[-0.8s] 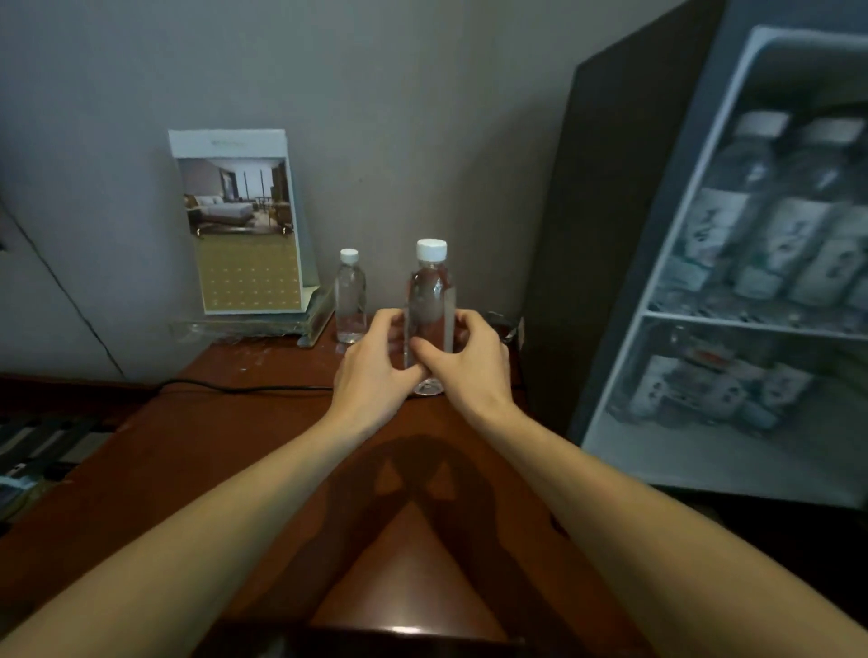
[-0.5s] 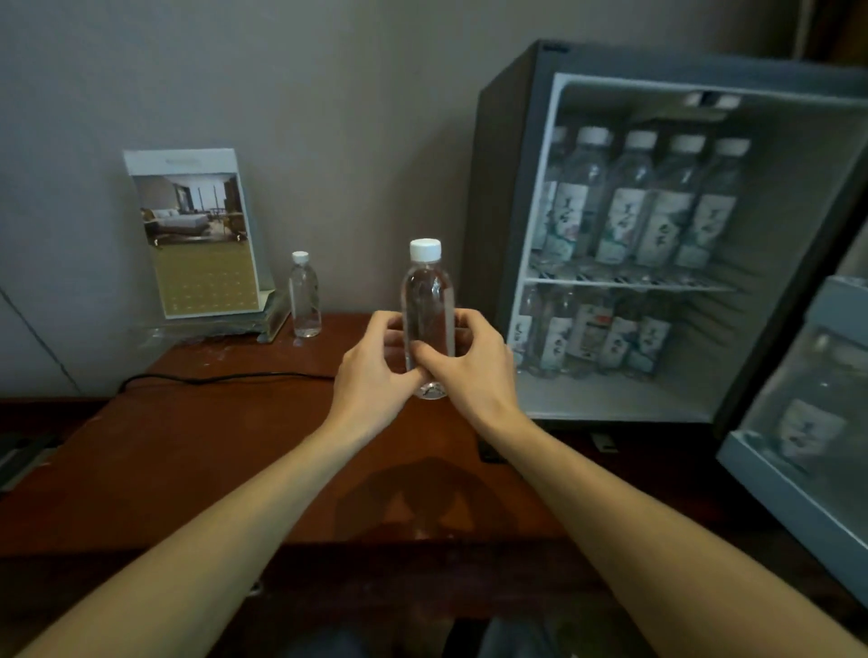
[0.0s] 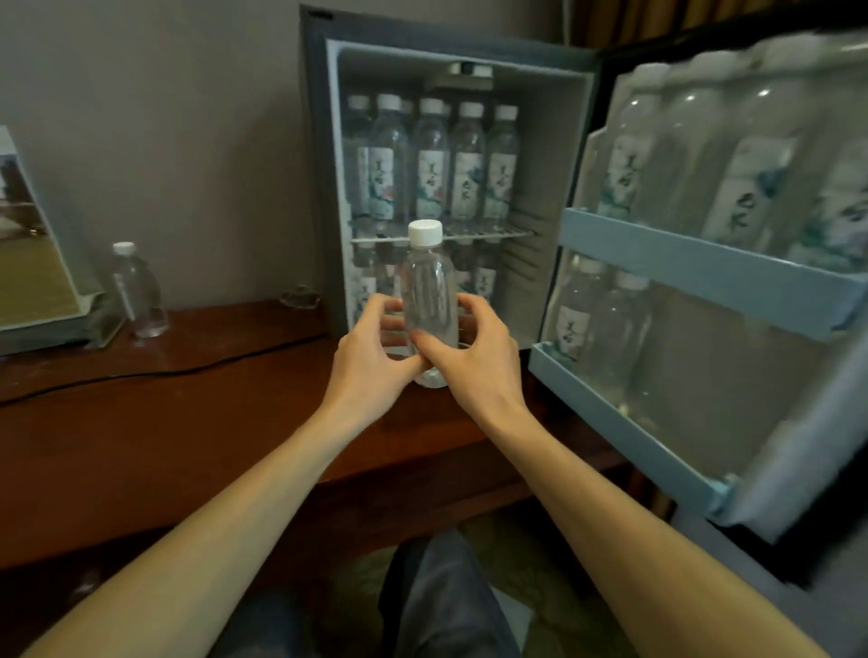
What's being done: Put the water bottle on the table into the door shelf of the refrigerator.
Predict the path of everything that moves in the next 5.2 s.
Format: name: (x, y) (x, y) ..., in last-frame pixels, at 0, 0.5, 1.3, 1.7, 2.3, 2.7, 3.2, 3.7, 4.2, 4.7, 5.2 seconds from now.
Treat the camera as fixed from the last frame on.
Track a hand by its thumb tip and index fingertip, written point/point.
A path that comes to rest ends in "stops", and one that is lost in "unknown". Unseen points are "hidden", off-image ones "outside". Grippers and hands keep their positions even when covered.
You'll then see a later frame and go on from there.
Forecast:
clear water bottle with white cap: (430, 303) (606, 319) (678, 366) stops
clear water bottle with white cap: (138, 292) (138, 292) (138, 292) (138, 292) (138, 292) (138, 292) (138, 292) (140, 288) (153, 276) (265, 299) (510, 310)
left hand: (444, 345)/(416, 315) (598, 373)/(572, 338) (660, 403)/(639, 354) (645, 407)/(612, 377) (298, 352)/(288, 342) (114, 358)/(96, 352) (137, 318)/(114, 304) (144, 321)/(137, 305) (177, 327)/(156, 296) (287, 353)/(266, 309) (513, 365)/(509, 320)
right hand: (412, 329)/(440, 296) (577, 348)/(610, 310) (641, 385)/(666, 378) (661, 380)/(701, 353) (320, 345)/(320, 332) (180, 337)/(186, 318) (139, 308)/(167, 288) (127, 310)/(147, 296) (146, 309)/(170, 278) (250, 337)/(280, 304) (485, 334)/(511, 311)

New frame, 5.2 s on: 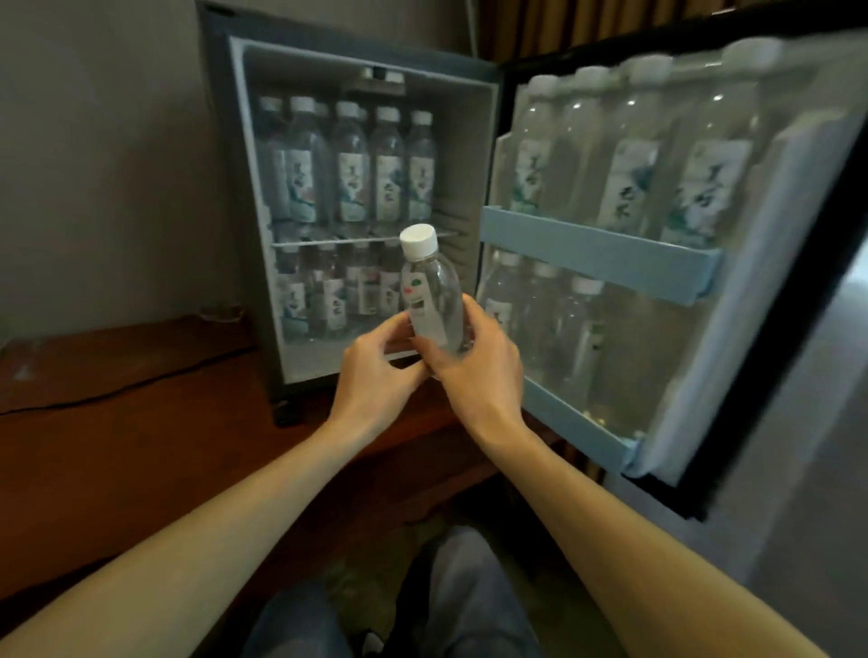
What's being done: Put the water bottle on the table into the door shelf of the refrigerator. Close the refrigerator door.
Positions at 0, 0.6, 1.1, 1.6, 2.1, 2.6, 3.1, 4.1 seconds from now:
clear water bottle with white cap: (433, 298) (611, 332) (622, 361) (643, 380) (643, 380) hidden hidden hidden
gray mini refrigerator door: (635, 265) (635, 265) (635, 265) (635, 265) (622, 260) (500, 256) (409, 225) (403, 213)
left hand: (443, 354)/(436, 312) (597, 388)/(592, 337) (618, 400)/(610, 384) (639, 396)/(605, 382) (573, 393)/(568, 399) (430, 356)/(436, 350) (339, 342)/(321, 320) (283, 307)/(246, 286)
right hand: (413, 326)/(437, 302) (571, 360)/(616, 324) (613, 359)/(661, 308) (696, 379)/(680, 354) (763, 406)/(720, 440) (548, 385)/(529, 415) (355, 351)/(379, 352) (307, 321)/(327, 316)

